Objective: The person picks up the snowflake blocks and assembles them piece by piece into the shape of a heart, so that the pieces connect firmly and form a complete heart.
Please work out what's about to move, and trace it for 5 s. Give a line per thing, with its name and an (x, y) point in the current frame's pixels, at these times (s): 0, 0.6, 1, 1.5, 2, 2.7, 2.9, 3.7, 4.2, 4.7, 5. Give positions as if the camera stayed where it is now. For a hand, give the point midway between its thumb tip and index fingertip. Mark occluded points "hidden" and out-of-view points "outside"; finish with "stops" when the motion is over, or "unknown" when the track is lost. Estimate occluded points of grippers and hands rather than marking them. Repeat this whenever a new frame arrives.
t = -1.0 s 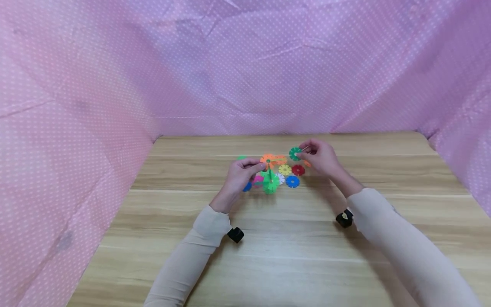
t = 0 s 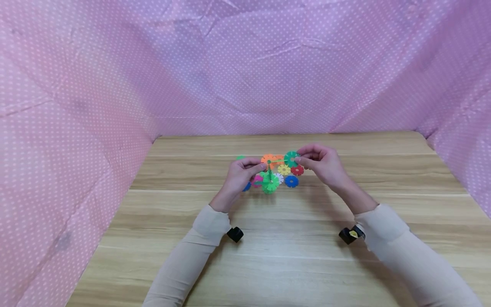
chain of joined snowflake blocks: (269, 167) (270, 168) (269, 168) (268, 167) (272, 163) (285, 152) (288, 150) (291, 149) (290, 146) (287, 136) (286, 136)
dark green snowflake block: (292, 159) (292, 164) (290, 166) (289, 166) (291, 170) (302, 165) (304, 165) (305, 164) (303, 161) (297, 156) (295, 155)
light green snowflake block: (240, 158) (240, 158) (240, 158) (240, 158) (240, 158) (240, 158) (240, 158) (242, 160) (250, 161) (278, 166) (287, 167)
left hand: (264, 165) (264, 167) (263, 167) (263, 166) (268, 161) (235, 156) (235, 157) (238, 158) (245, 162) (272, 170) (282, 171)
right hand: (296, 157) (296, 164) (294, 166) (293, 166) (297, 170) (308, 165) (310, 165) (312, 165) (309, 163) (303, 159) (301, 159)

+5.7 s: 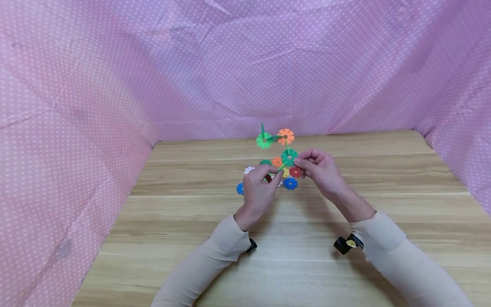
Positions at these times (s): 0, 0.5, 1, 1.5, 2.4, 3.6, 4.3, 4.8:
chain of joined snowflake blocks: (281, 138) (283, 134) (282, 133) (280, 135) (290, 137) (294, 139) (291, 137) (291, 131)
dark green snowflake block: (289, 158) (289, 156) (289, 155) (286, 157) (299, 157) (305, 159) (301, 157) (298, 153)
light green snowflake block: (283, 166) (282, 165) (282, 164) (281, 164) (295, 165) (301, 168) (296, 165) (291, 163)
white snowflake block: (249, 171) (249, 171) (249, 171) (249, 171) (249, 171) (247, 170) (260, 173) (276, 175)
left hand: (282, 173) (281, 169) (281, 168) (280, 169) (252, 169) (246, 170) (257, 174) (274, 177)
right hand: (295, 161) (296, 160) (294, 161) (291, 161) (305, 160) (310, 161) (306, 160) (303, 157)

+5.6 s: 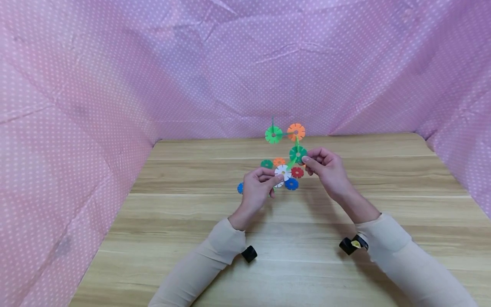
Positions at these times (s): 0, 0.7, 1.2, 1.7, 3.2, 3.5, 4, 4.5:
dark green snowflake block: (298, 154) (291, 157) (292, 151) (295, 152) (306, 150) (309, 149) (311, 149) (306, 146)
light green snowflake block: (292, 164) (285, 166) (287, 162) (290, 162) (303, 161) (306, 160) (307, 159) (302, 157)
white snowflake block: (282, 173) (278, 175) (282, 171) (284, 171) (298, 169) (301, 169) (304, 168) (297, 166)
blue snowflake block: (241, 188) (241, 188) (241, 188) (241, 188) (241, 188) (244, 188) (242, 186) (267, 170)
left hand: (280, 175) (276, 176) (278, 172) (278, 171) (242, 182) (243, 186) (241, 184) (262, 172)
right hand: (304, 158) (298, 161) (299, 154) (301, 155) (304, 169) (307, 169) (309, 168) (303, 165)

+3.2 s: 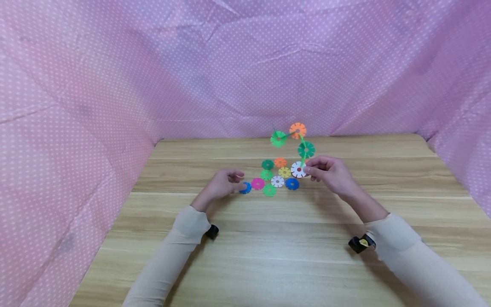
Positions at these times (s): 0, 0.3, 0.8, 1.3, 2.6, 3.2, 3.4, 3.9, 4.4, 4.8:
chain of joined snowflake blocks: (293, 133) (297, 132) (299, 131) (295, 128) (294, 123) (291, 123) (290, 122) (291, 123) (297, 124) (295, 128)
dark green snowflake block: (306, 150) (310, 149) (312, 148) (307, 146) (301, 142) (300, 142) (299, 141) (301, 142) (308, 143) (308, 146)
light green snowflake block: (303, 160) (306, 159) (308, 159) (302, 156) (295, 150) (293, 151) (294, 151) (295, 151) (304, 153) (303, 155)
white snowflake block: (298, 169) (302, 169) (304, 168) (298, 166) (288, 158) (288, 159) (288, 159) (291, 160) (299, 162) (299, 166)
blue snowflake block: (245, 188) (245, 187) (243, 185) (267, 169) (282, 167) (284, 167) (284, 166) (286, 170) (296, 171) (296, 174)
left hand: (243, 181) (244, 185) (241, 183) (263, 171) (279, 174) (282, 174) (283, 175) (284, 179) (263, 179) (254, 176)
right hand: (304, 169) (308, 168) (310, 168) (303, 165) (294, 160) (293, 162) (293, 161) (295, 162) (303, 163) (303, 166)

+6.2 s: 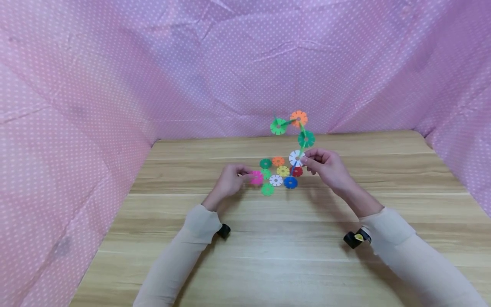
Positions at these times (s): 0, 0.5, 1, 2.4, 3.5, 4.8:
chain of joined snowflake blocks: (294, 120) (298, 113) (294, 114) (288, 119) (275, 118) (287, 120)
dark green snowflake block: (306, 139) (307, 135) (305, 135) (299, 138) (290, 133) (303, 134)
light green snowflake block: (302, 149) (301, 145) (300, 146) (294, 149) (288, 144) (300, 145)
white snowflake block: (297, 159) (294, 154) (293, 155) (288, 159) (286, 154) (298, 154)
blue snowflake block: (293, 169) (288, 165) (288, 167) (284, 169) (284, 165) (295, 165)
pink snowflake block: (257, 178) (280, 178) (282, 179) (280, 178) (280, 175) (293, 175)
left hand: (253, 176) (275, 178) (277, 179) (275, 177) (276, 174) (258, 167)
right hand: (301, 159) (299, 154) (299, 155) (294, 160) (286, 173) (297, 175)

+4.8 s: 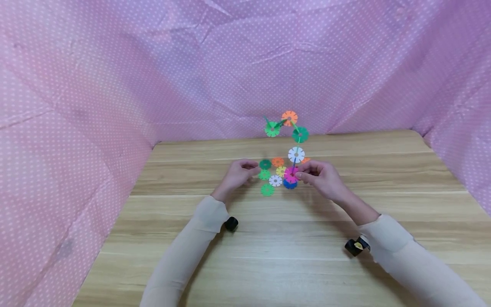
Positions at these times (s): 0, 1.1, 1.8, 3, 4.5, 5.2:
chain of joined snowflake blocks: (285, 121) (286, 119) (291, 110) (300, 103) (290, 112) (283, 115)
dark green snowflake block: (301, 135) (301, 133) (304, 126) (309, 121) (306, 127) (300, 130)
light green snowflake block: (298, 145) (300, 143) (300, 136) (303, 131) (303, 137) (299, 141)
white snowflake block: (296, 154) (298, 153) (296, 145) (297, 140) (300, 148) (296, 152)
blue snowflake block: (294, 165) (296, 164) (293, 155) (290, 150) (297, 158) (296, 163)
pink snowflake block: (292, 175) (294, 173) (290, 165) (285, 159) (294, 167) (293, 173)
light green snowflake block: (264, 175) (262, 173) (270, 167) (279, 167) (293, 178) (292, 185)
left hand: (257, 168) (258, 173) (267, 171) (276, 174) (281, 171) (268, 133)
right hand: (296, 175) (298, 174) (294, 164) (290, 159) (300, 166) (298, 173)

